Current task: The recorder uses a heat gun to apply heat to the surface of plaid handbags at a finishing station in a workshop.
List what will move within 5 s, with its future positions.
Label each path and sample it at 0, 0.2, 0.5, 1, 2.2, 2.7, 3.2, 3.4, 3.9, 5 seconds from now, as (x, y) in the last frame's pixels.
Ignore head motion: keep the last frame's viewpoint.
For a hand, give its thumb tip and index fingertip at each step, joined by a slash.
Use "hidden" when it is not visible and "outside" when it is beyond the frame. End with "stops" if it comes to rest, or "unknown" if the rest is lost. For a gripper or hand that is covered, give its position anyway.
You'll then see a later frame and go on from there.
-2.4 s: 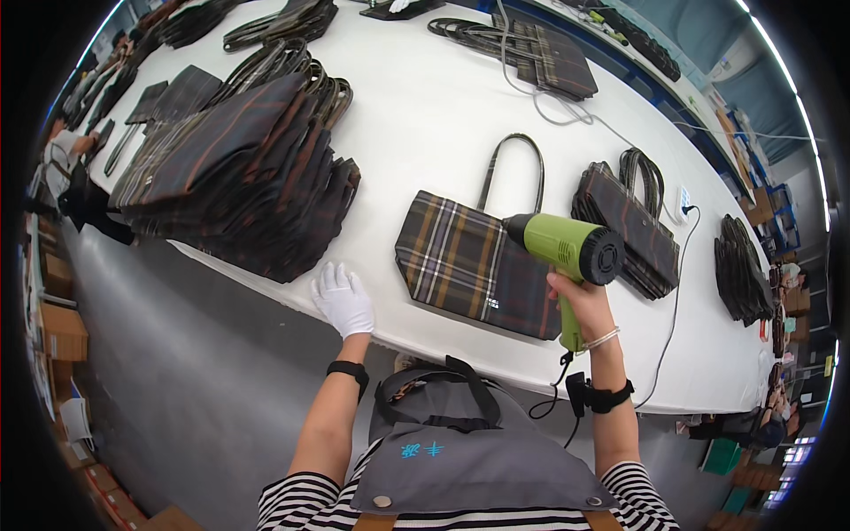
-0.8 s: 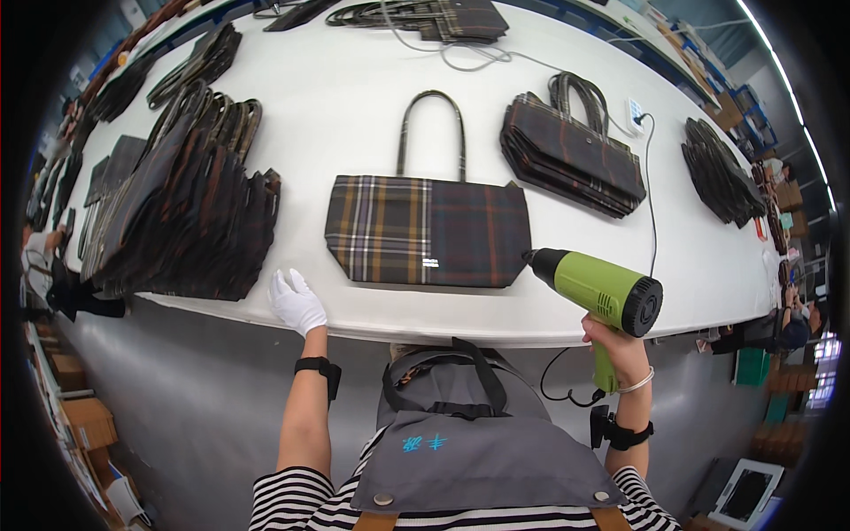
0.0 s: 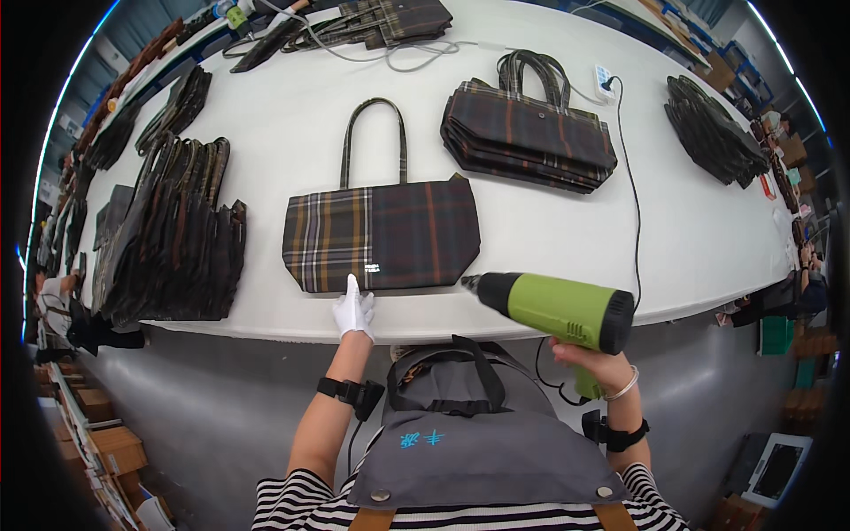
green heat gun: (558, 308) (581, 285) (619, 257) (647, 242) (646, 253) (688, 273) (715, 323) (724, 359) (723, 415) (550, 259)
plaid handbag: (381, 236) (381, 232) (375, 224) (383, 189) (144, 238) (124, 234) stops
plaid handbag: (531, 130) (531, 130) (531, 130) (531, 130) (531, 130) (531, 130) (531, 130) (531, 130) (534, 131) (361, 262)
left hand: (350, 272)/(353, 291) (335, 253)/(327, 282) (328, 245)/(338, 250) (320, 166)/(328, 186) (106, 279)/(119, 295) (94, 243)/(79, 253) (339, 168)/(328, 148) (473, 160)/(466, 137) (494, 140)/(500, 135) (324, 283)/(293, 270)
right hand: (558, 348)/(559, 332) (574, 330)/(573, 315) (614, 304)/(610, 281) (633, 281)/(623, 266) (609, 299)/(608, 265) (656, 307)/(653, 284) (689, 348)/(689, 318) (698, 382)/(702, 357) (700, 429)/(706, 409) (534, 302)/(536, 295)

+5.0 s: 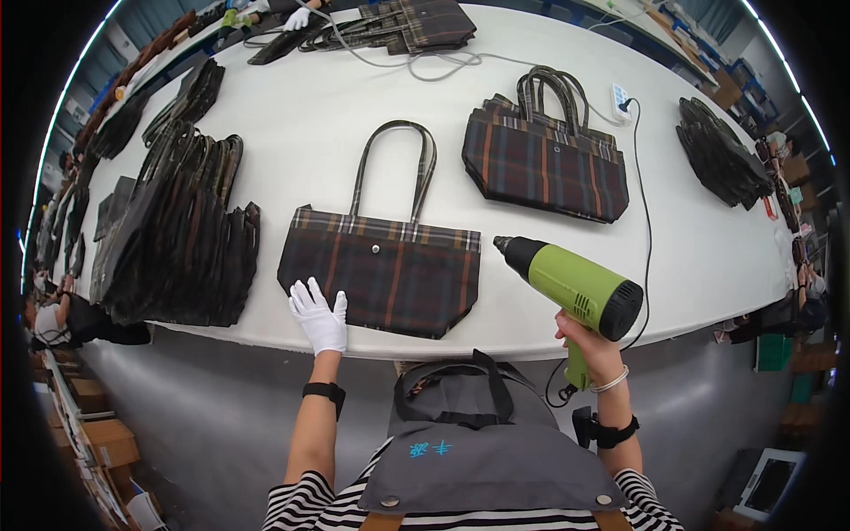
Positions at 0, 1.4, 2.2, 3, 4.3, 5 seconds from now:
green heat gun: (575, 283) (561, 322) (568, 334) (512, 297) (333, 205) (357, 294)
plaid handbag: (380, 275) (369, 273) (375, 263) (355, 275) (288, 280) (288, 280)
left hand: (341, 294)/(309, 279) (352, 309)/(362, 327) (409, 301)/(411, 305) (351, 301)/(350, 310) (282, 313)/(298, 322) (270, 321)/(284, 328)
right hand: (559, 324)/(559, 317) (549, 365)/(552, 351) (552, 374)/(556, 361) (501, 342)/(505, 334) (330, 247)/(339, 238) (363, 344)/(366, 322)

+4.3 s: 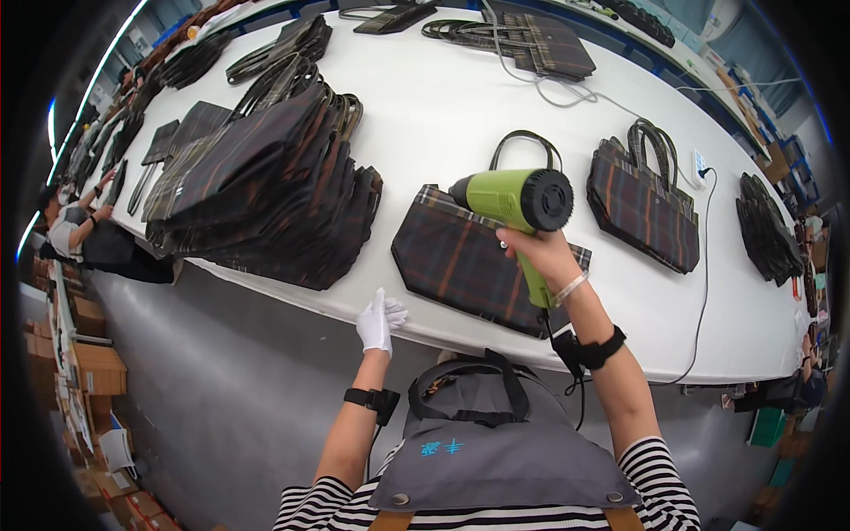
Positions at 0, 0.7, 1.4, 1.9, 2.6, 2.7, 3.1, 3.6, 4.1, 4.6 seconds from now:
green heat gun: (509, 199) (524, 288) (655, 323) (679, 346) (617, 350) (627, 339) (635, 332) (665, 287) (689, 299) (703, 310)
plaid handbag: (478, 265) (478, 265) (516, 266) (546, 280) (565, 282) (566, 282) (563, 283) (581, 283) (578, 292) (569, 297)
left hand: (382, 290)/(394, 302) (364, 295)/(376, 306) (454, 306)/(463, 269) (504, 295)/(479, 296) (489, 303)/(481, 309) (488, 303)/(483, 311) (480, 299)/(476, 307) (504, 299)/(477, 279) (543, 333)/(534, 306) (528, 331)/(518, 304)
right hand: (498, 238)/(502, 231) (525, 336)/(522, 316) (642, 360)/(644, 348) (662, 373)/(664, 362) (614, 384)/(612, 363) (620, 374)/(619, 356) (632, 365)/(631, 352) (655, 316)/(654, 312) (677, 323)/(675, 317) (691, 334)/(688, 320)

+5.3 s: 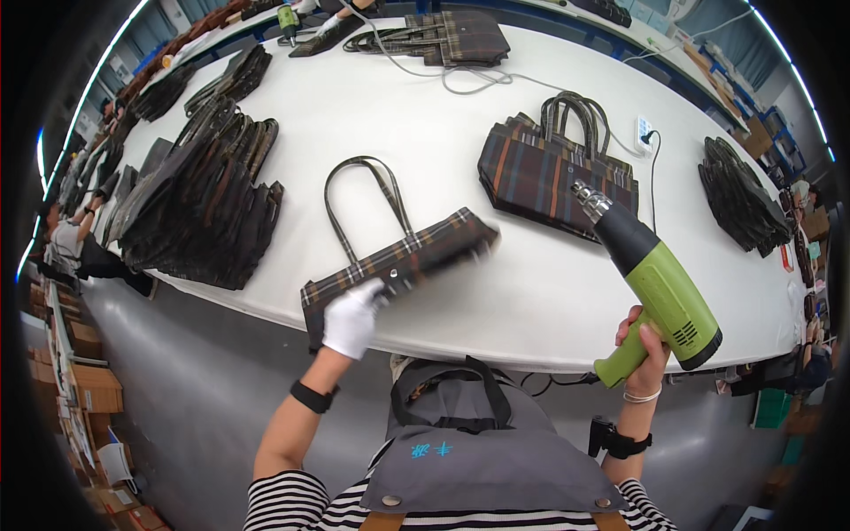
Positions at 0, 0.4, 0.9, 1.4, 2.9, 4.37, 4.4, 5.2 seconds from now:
green heat gun: (664, 295) (679, 296) (636, 298) (570, 310) (501, 267) (442, 239) (437, 238) (345, 212)
plaid handbag: (398, 272) (331, 182) (371, 250) (372, 237) stops
left hand: (376, 300)/(376, 285) (286, 211)/(302, 205) (361, 279)/(369, 297) (375, 255)/(375, 274) (364, 281)/(353, 254) (298, 274)/(287, 263) (296, 274)/(284, 264) (292, 279)/(286, 267)
right hand: (641, 328)/(644, 299) (656, 329)/(657, 301) (612, 336)/(616, 301) (549, 351)/(553, 333) (486, 307)/(494, 301) (430, 282)/(440, 272) (427, 282)/(437, 271) (342, 249)/(352, 240)

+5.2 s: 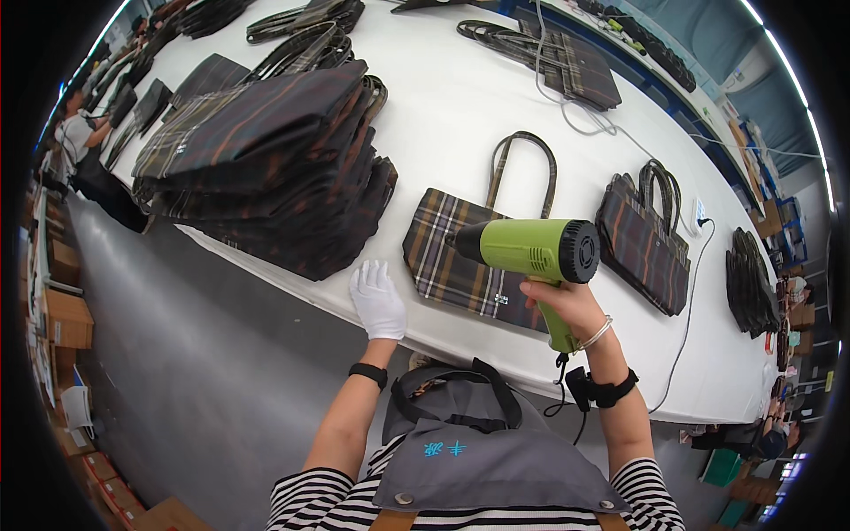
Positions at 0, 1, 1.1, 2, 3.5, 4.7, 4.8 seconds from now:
green heat gun: (529, 248) (543, 302) (565, 324) (644, 361) (697, 321) (731, 380) (731, 394)
plaid handbag: (478, 265) (478, 265) (478, 265) (499, 265) (490, 275) (264, 129) (258, 127)
left hand: (390, 280)/(383, 263) (388, 284)/(384, 263) (389, 282)/(385, 262) (445, 295)/(425, 298) (494, 275)/(479, 264) (175, 177)/(182, 186) (182, 204)/(165, 215)
right hand: (523, 288)/(525, 277) (543, 347)/(542, 332) (563, 366)/(564, 350) (631, 390)/(631, 383) (682, 354)/(681, 335) (707, 398)/(707, 377) (707, 410)/(712, 388)

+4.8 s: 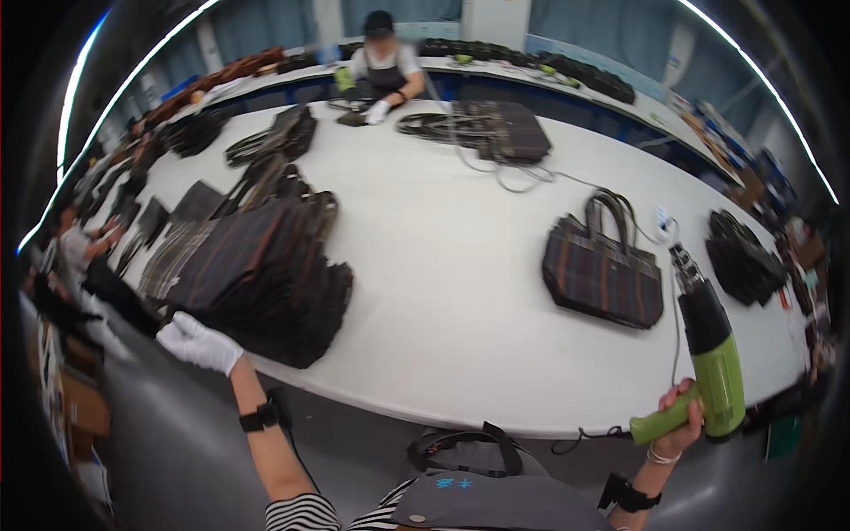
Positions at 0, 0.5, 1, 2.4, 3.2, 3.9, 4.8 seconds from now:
green heat gun: (716, 374) (727, 442) (730, 431) (608, 381) (589, 363) (554, 350) (505, 328)
plaid handbag: (602, 276) (602, 276) (597, 279) (457, 342) (435, 351) (442, 347) (430, 346)
left hand: (180, 311)/(169, 319) (538, 299)/(532, 321) (542, 276)/(540, 283) (365, 343)/(361, 351) (349, 349)/(348, 356) (365, 352)/(365, 357) (348, 355)/(346, 344)
right hand: (692, 403)/(692, 379) (704, 460)/(711, 438) (710, 449)/(713, 434) (597, 411)/(598, 404) (574, 393)/(577, 388) (541, 383)/(545, 375) (500, 362)/(504, 352)

